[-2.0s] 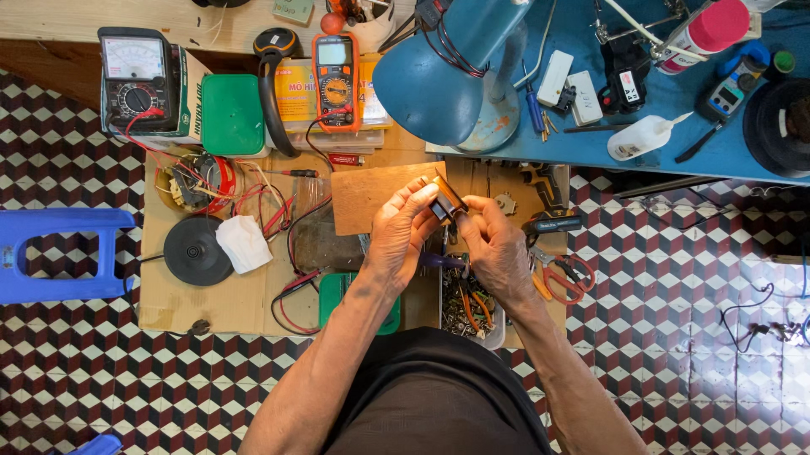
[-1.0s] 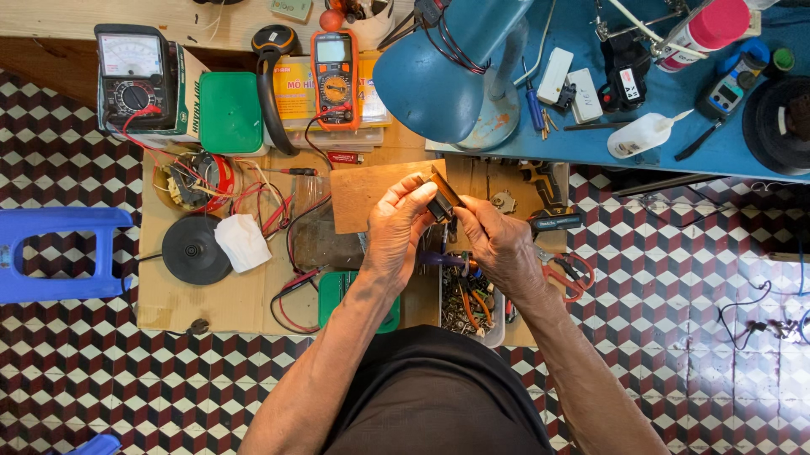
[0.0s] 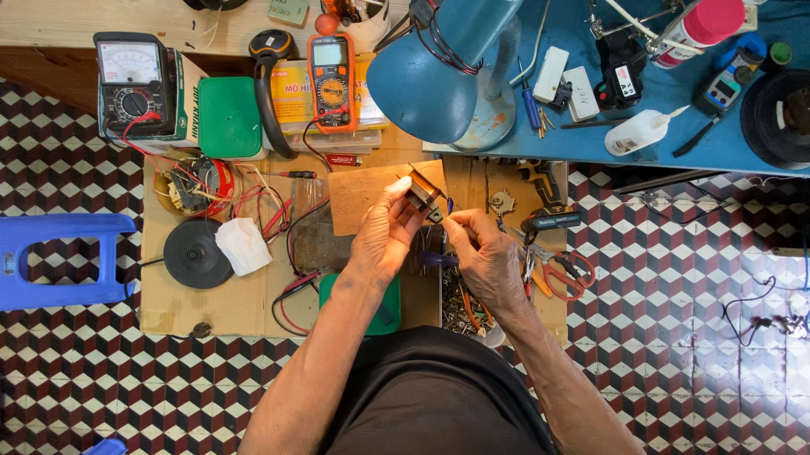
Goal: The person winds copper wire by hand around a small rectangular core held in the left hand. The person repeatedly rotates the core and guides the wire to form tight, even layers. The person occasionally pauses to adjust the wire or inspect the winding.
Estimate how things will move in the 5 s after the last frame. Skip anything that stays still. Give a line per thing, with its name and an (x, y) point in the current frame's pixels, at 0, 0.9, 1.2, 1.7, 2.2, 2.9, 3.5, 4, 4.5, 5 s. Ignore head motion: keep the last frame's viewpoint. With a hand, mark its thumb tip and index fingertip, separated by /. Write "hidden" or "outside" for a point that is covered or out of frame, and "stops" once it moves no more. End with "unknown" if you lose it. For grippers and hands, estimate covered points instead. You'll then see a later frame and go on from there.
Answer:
small rectangular core with copper winding: (425, 196) (431, 196) (437, 199) (439, 203) (440, 221) (445, 226) (449, 236) (442, 231) (449, 235) (451, 234)
left hand: (400, 184)/(407, 180) (421, 192)/(414, 172) (433, 198)/(425, 174) (437, 204)/(431, 174) (443, 224)/(441, 191) (444, 232)/(445, 197) (448, 243)/(448, 207) (439, 236)/(435, 206) (447, 241)/(445, 211) (450, 244)/(452, 215)
right hand: (449, 225)/(450, 225) (452, 221)/(457, 211) (454, 209)/(458, 197) (456, 206)/(459, 196) (452, 201)/(457, 190) (458, 193)/(464, 187) (461, 191)/(467, 187) (474, 184)/(481, 182) (463, 189)/(467, 186) (464, 192)/(468, 194)

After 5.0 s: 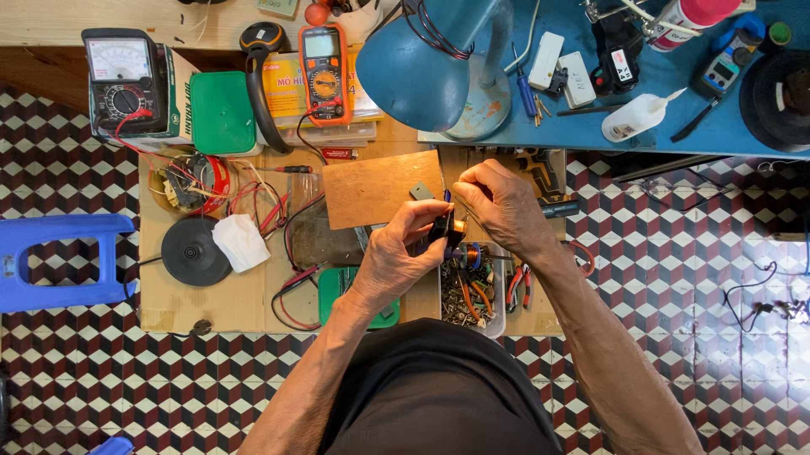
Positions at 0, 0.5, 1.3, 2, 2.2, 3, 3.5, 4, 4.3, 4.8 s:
small rectangular core with copper winding: (448, 230) (447, 226) (449, 199) (449, 203) (448, 205) (443, 200) (445, 201) (445, 186) (423, 169) (423, 171)
left hand: (447, 240)/(448, 211) (444, 237)/(443, 203) (445, 216)/(438, 170) (441, 214)/(438, 176) (439, 214)/(438, 178) (443, 218)/(441, 185) (442, 223)/(441, 189) (435, 194)/(430, 173) (409, 161)/(423, 162) (403, 159)/(421, 166)

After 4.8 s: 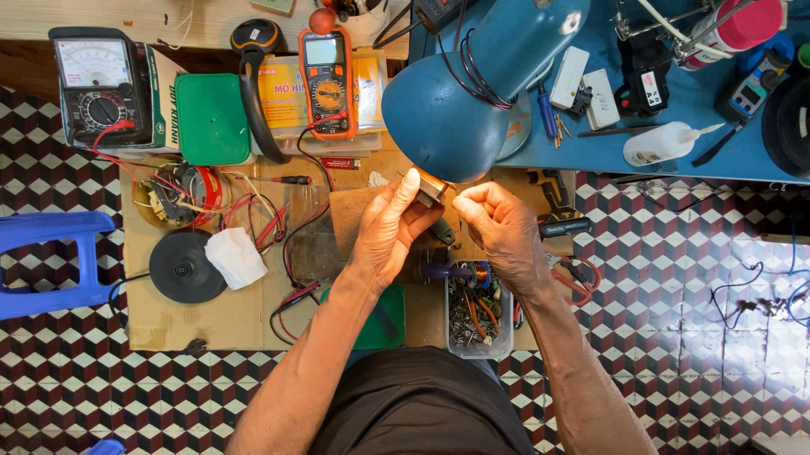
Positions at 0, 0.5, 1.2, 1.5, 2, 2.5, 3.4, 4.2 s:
small rectangular core with copper winding: (429, 188) (432, 192) (439, 198) (442, 199) (443, 225) (441, 234) (448, 248) (450, 246)
left hand: (408, 176)/(426, 181) (414, 178)/(433, 182) (435, 190)/(422, 177) (438, 198)/(428, 186) (438, 210)/(445, 197) (435, 222)/(446, 210) (443, 260)/(449, 220) (444, 262)/(453, 222)

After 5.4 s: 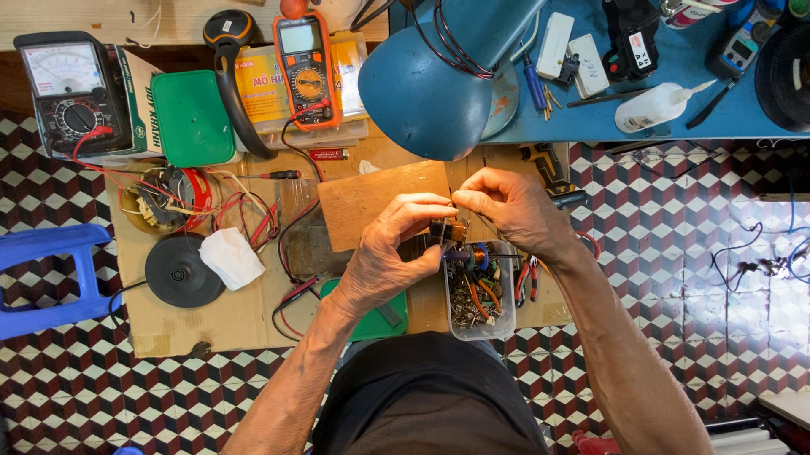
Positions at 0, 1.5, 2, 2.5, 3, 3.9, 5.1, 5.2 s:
small rectangular core with copper winding: (448, 231) (431, 182) (435, 184) (437, 194) (440, 216) (443, 215) (436, 206) (435, 206)
left hand: (438, 250)/(449, 215) (412, 181)/(419, 171) (428, 190)/(417, 171) (438, 196)/(427, 168) (443, 219)/(442, 179) (440, 218)/(447, 185) (428, 210)/(436, 179) (425, 209)/(437, 180)

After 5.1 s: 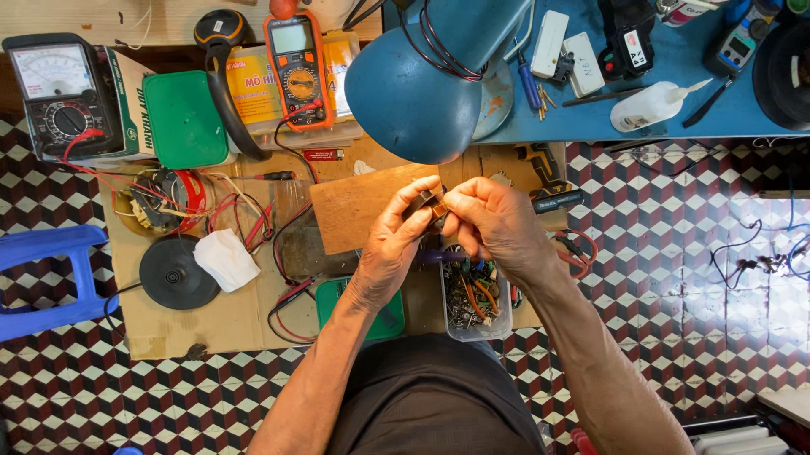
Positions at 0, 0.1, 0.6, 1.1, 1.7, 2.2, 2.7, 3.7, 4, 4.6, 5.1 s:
small rectangular core with copper winding: (434, 207) (434, 207) (427, 222) (426, 230) (430, 234) (432, 237) (420, 229) (438, 237) (425, 221) (444, 232) (427, 218)
left hand: (426, 212)/(435, 180) (424, 211)/(436, 181) (408, 227)/(425, 193) (410, 236)/(425, 205) (412, 238)/(427, 209) (414, 241)/(430, 214) (405, 231)/(417, 203) (428, 242)/(440, 217) (435, 235)/(428, 189) (454, 245)/(454, 186) (438, 226)/(425, 180)
right hand: (454, 193)/(447, 207) (454, 195)/(446, 207) (440, 242)/(445, 213) (436, 250)/(443, 227) (439, 249)/(446, 231) (442, 250)/(449, 233) (435, 248)/(437, 220) (447, 258)/(449, 238) (470, 250)/(467, 221) (474, 208)/(453, 219) (475, 221)/(449, 224)

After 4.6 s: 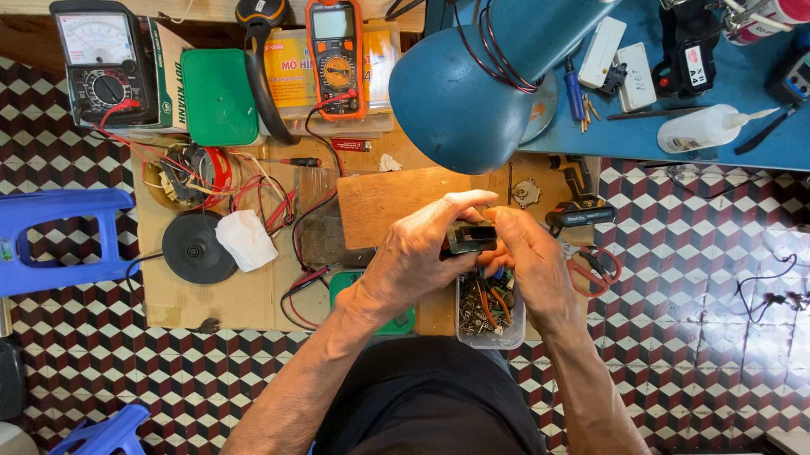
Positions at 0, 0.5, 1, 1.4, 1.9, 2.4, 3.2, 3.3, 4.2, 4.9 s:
small rectangular core with copper winding: (472, 236) (455, 219) (466, 229) (478, 233) (485, 240) (493, 246) (471, 226) (471, 226) (466, 217) (442, 206)
left hand: (482, 252)/(490, 192) (466, 230)/(458, 180) (475, 245)/(473, 190) (487, 251)/(465, 227) (486, 253)/(474, 237) (489, 255)/(478, 236) (480, 250)/(451, 217) (480, 248)/(451, 217) (471, 238)/(444, 217) (420, 215)/(434, 189)
right hand: (506, 214)/(481, 221) (504, 227)/(476, 226) (484, 225)/(476, 215) (490, 235)/(483, 227) (492, 230)/(479, 224) (502, 230)/(486, 225) (479, 232)/(475, 222) (478, 230)/(475, 220) (478, 219)/(473, 213) (484, 201)/(475, 201)

